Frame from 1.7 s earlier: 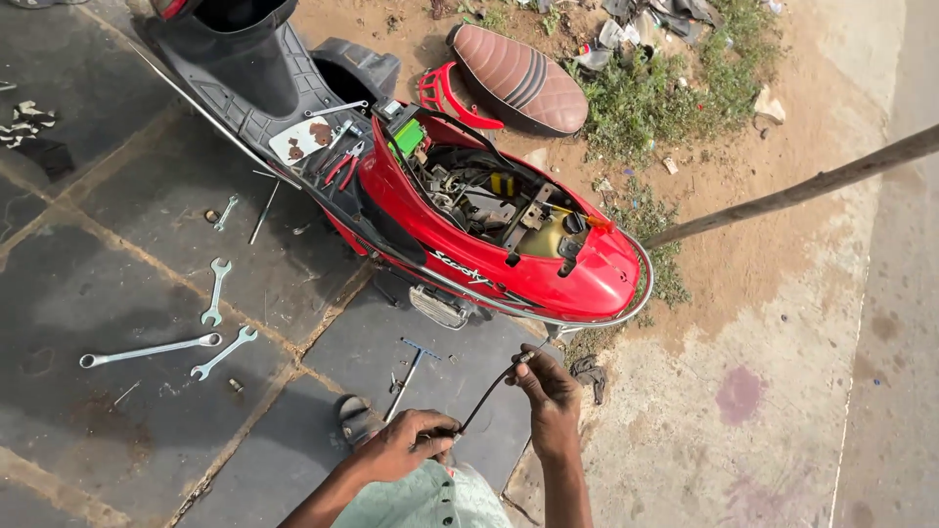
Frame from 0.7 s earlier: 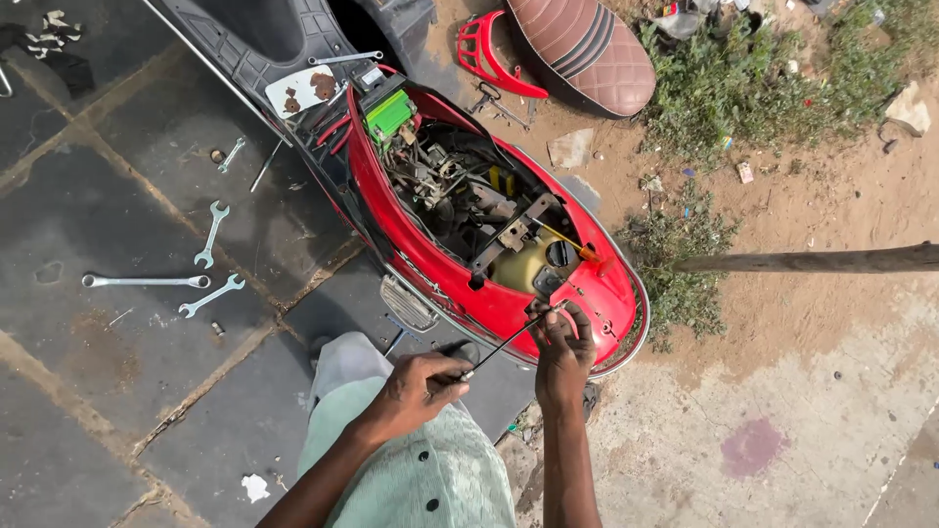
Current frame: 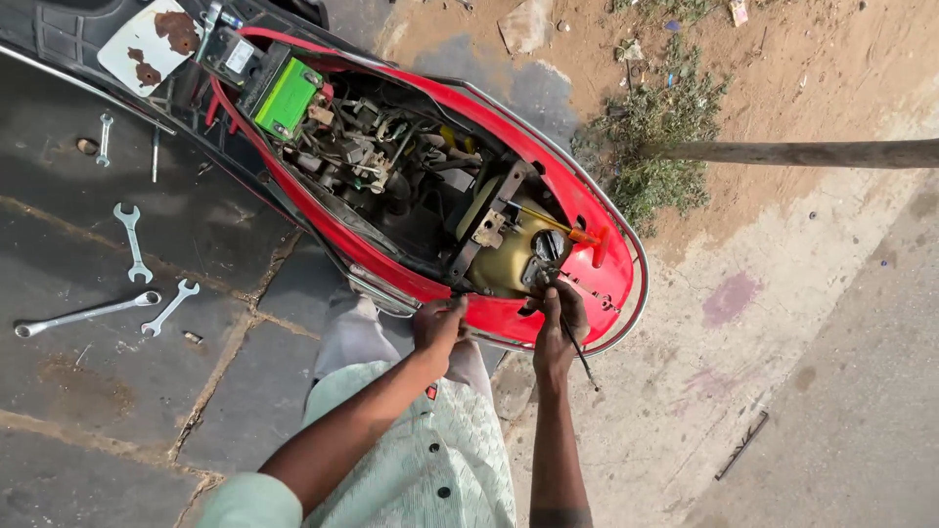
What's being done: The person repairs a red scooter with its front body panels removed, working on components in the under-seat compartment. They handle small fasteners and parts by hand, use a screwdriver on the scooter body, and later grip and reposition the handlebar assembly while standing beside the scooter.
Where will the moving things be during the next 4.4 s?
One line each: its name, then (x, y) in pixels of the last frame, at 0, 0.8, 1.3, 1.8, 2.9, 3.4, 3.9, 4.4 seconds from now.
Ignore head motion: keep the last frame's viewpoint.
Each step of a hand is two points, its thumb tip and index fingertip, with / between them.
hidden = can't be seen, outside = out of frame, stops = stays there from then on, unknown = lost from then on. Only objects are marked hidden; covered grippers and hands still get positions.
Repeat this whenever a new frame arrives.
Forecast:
short black cable with metal ends: (572, 339) (575, 278) (582, 304) (523, 300) (526, 311) (515, 340) (497, 332) (492, 320)
red scooter side panel: (428, 293) (472, 326) (461, 325) (432, 335) (437, 328) (431, 330) (427, 326) (424, 324)
left hand: (468, 302)/(467, 317) (480, 301)/(436, 292) (456, 293)/(446, 291) (446, 314)/(449, 303) (443, 312)/(452, 287) (437, 313)/(452, 287) stops
right hand: (554, 289)/(546, 280) (533, 282)/(529, 274) (544, 292)/(542, 287) (507, 292)/(507, 285) (484, 311)/(481, 313) (473, 331)/(468, 331) (463, 327)/(458, 324) (472, 318)/(468, 315)

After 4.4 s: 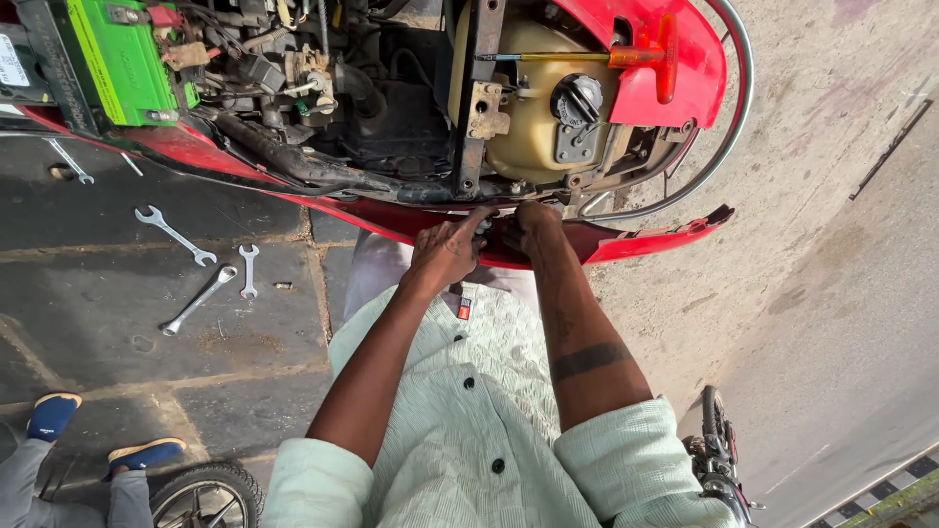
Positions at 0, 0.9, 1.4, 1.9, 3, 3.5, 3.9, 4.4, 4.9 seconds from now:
short black cable with metal ends: (546, 201) (535, 199) (529, 201) (534, 201) (526, 201) (533, 203) (535, 198) (527, 197) (538, 200)
red scooter side panel: (472, 241) (476, 239) (477, 238) (482, 238) (483, 237) (484, 237) (486, 236) stops
left hand: (475, 243)/(486, 206) (480, 246)/(488, 207) (477, 250)/(487, 208) (487, 244)/(489, 214) (482, 243)/(486, 215) (473, 225)/(488, 208) (473, 220)/(488, 210) (479, 228)/(489, 207) (476, 229)/(493, 208)
right hand: (521, 210)/(516, 206) (513, 205)/(511, 194) (506, 215)/(509, 217) (509, 197)/(511, 204) (504, 209)/(506, 203) (498, 209)/(497, 210) (500, 205)/(498, 207) (507, 214)/(508, 215) (506, 210)/(506, 205)

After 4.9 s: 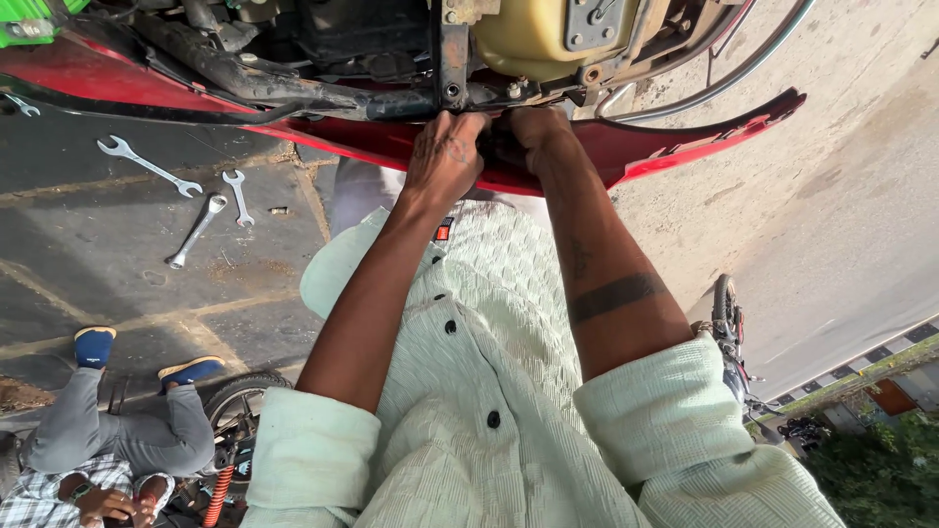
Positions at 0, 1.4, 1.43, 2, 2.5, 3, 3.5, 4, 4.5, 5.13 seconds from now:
short black cable with metal ends: (540, 100) (575, 87) (569, 88) (543, 102) (543, 108) (532, 153) (533, 149) (540, 164) (515, 180) (518, 174)
red scooter side panel: (484, 155) (486, 153) (484, 152) (486, 149) (502, 134) (499, 136) (509, 141) (508, 156) (495, 157) (492, 152)
left hand: (464, 146)/(483, 117) (471, 143)/(483, 115) (471, 143)/(483, 115) (474, 134)/(492, 116) (489, 118)/(491, 104) (483, 118)/(489, 113) (481, 115)/(491, 109) (486, 126)/(490, 126) (477, 130)/(480, 135) (475, 125)/(480, 137)
right hand: (501, 116)/(501, 110) (515, 118)/(520, 118) (513, 119)/(516, 119) (496, 140)/(498, 122) (502, 138)/(502, 128) (501, 154)/(492, 152) (501, 154)/(495, 152) (506, 152)/(506, 149) (506, 161)/(495, 130) (504, 160)/(491, 136)

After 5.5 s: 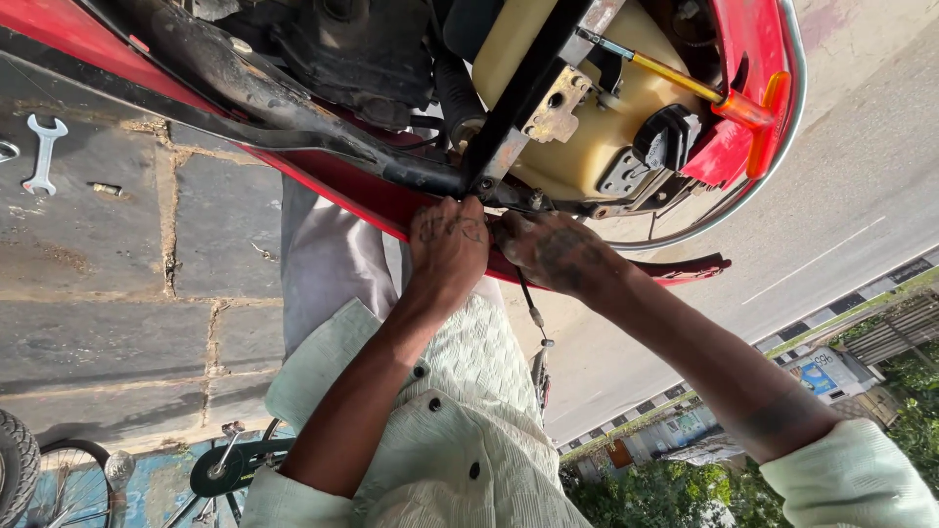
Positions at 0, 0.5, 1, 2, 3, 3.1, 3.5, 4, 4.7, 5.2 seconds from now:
short black cable with metal ends: (522, 283) (518, 292) (510, 295) (507, 273) (492, 299) (495, 298) (508, 307) (504, 296) (495, 297) (491, 301)
left hand: (472, 214)/(469, 226) (479, 219)/(477, 222) (471, 231)/(469, 223) (472, 217)/(473, 223) (464, 224)/(464, 229) (469, 226)/(468, 231) (471, 234)/(470, 236) (473, 250)/(466, 235) (468, 245)/(460, 229) (467, 245)/(460, 226)
right hand: (522, 255)/(518, 246) (525, 249)/(506, 241) (520, 246)/(509, 232) (570, 218)/(531, 212) (532, 239)/(516, 240) (535, 280)/(519, 259) (529, 258)/(497, 225) (506, 239)/(485, 223) (494, 247)/(485, 233) (492, 247)/(494, 245)

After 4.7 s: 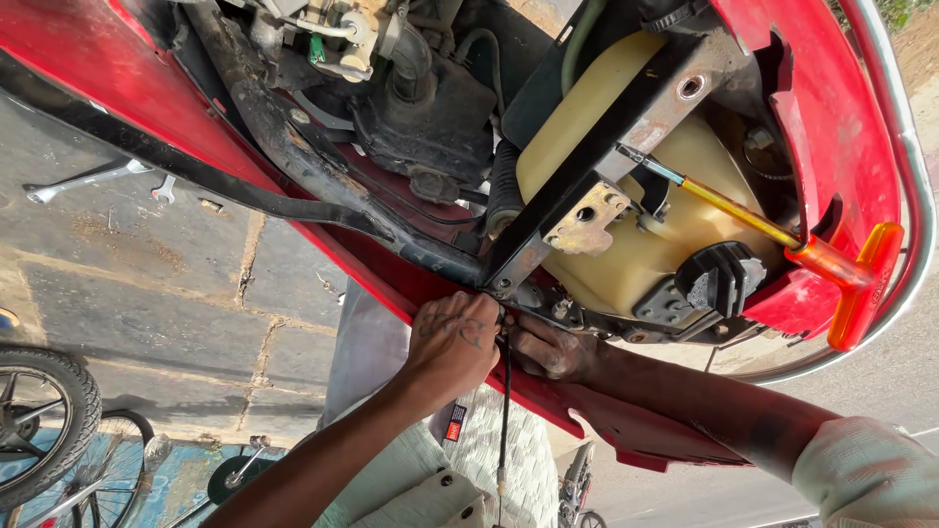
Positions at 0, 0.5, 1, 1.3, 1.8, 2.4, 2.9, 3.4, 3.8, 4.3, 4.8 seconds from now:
short black cable with metal ends: (506, 403) (507, 402) (540, 370) (562, 356) (583, 376) (620, 365) (614, 314) (628, 344) (594, 378) (620, 362) (503, 320)
red scooter side panel: (491, 349) (494, 346) (497, 324) (489, 319) (509, 334) (549, 352) (552, 328) (548, 326) (543, 347) (499, 325) (499, 325)
left hand: (491, 338)/(485, 320) (490, 338)/(487, 316) (509, 330)/(513, 320) (500, 332)/(501, 315) (497, 348)/(497, 339) (547, 322)/(579, 302) (564, 320)/(586, 296) (554, 278)/(574, 261) (555, 298)/(556, 290) (554, 347)/(587, 331) (488, 410)/(504, 361)
right hand: (518, 346)/(510, 331) (521, 342)/(523, 341) (617, 387)/(578, 342) (596, 412)/(620, 347) (575, 382)/(584, 365) (599, 354)/(666, 342) (603, 280)/(618, 282) (620, 340)/(646, 353) (599, 369)/(618, 374) (623, 375)/(652, 378) (511, 340)/(544, 311)

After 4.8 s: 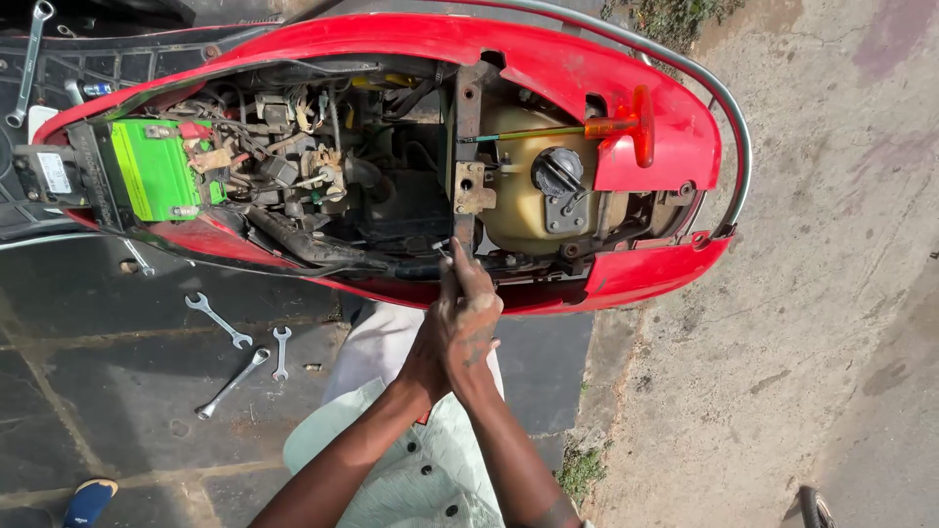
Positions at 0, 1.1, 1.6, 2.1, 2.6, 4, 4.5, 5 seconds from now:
short black cable with metal ends: (452, 264) hidden hidden (546, 247) (526, 251) (532, 245) hidden hidden
red scooter side panel: (469, 296) (469, 296) (474, 308) (481, 305) (472, 311) (483, 313) (477, 309) (471, 300)
left hand: (488, 339)/(475, 296) (469, 234)/(489, 224) (479, 239)/(502, 235) (486, 242)/(510, 232) (471, 226)/(503, 226) (512, 238)/(513, 226) (504, 233)/(519, 225) (501, 228)/(518, 225)
right hand: (454, 267)/(465, 243) (519, 259)/(531, 260) (528, 285)/(561, 285) (560, 255)/(564, 259) (556, 273)/(540, 282) (547, 256)/(545, 263) (544, 262)/(549, 270) (518, 253)/(528, 256)

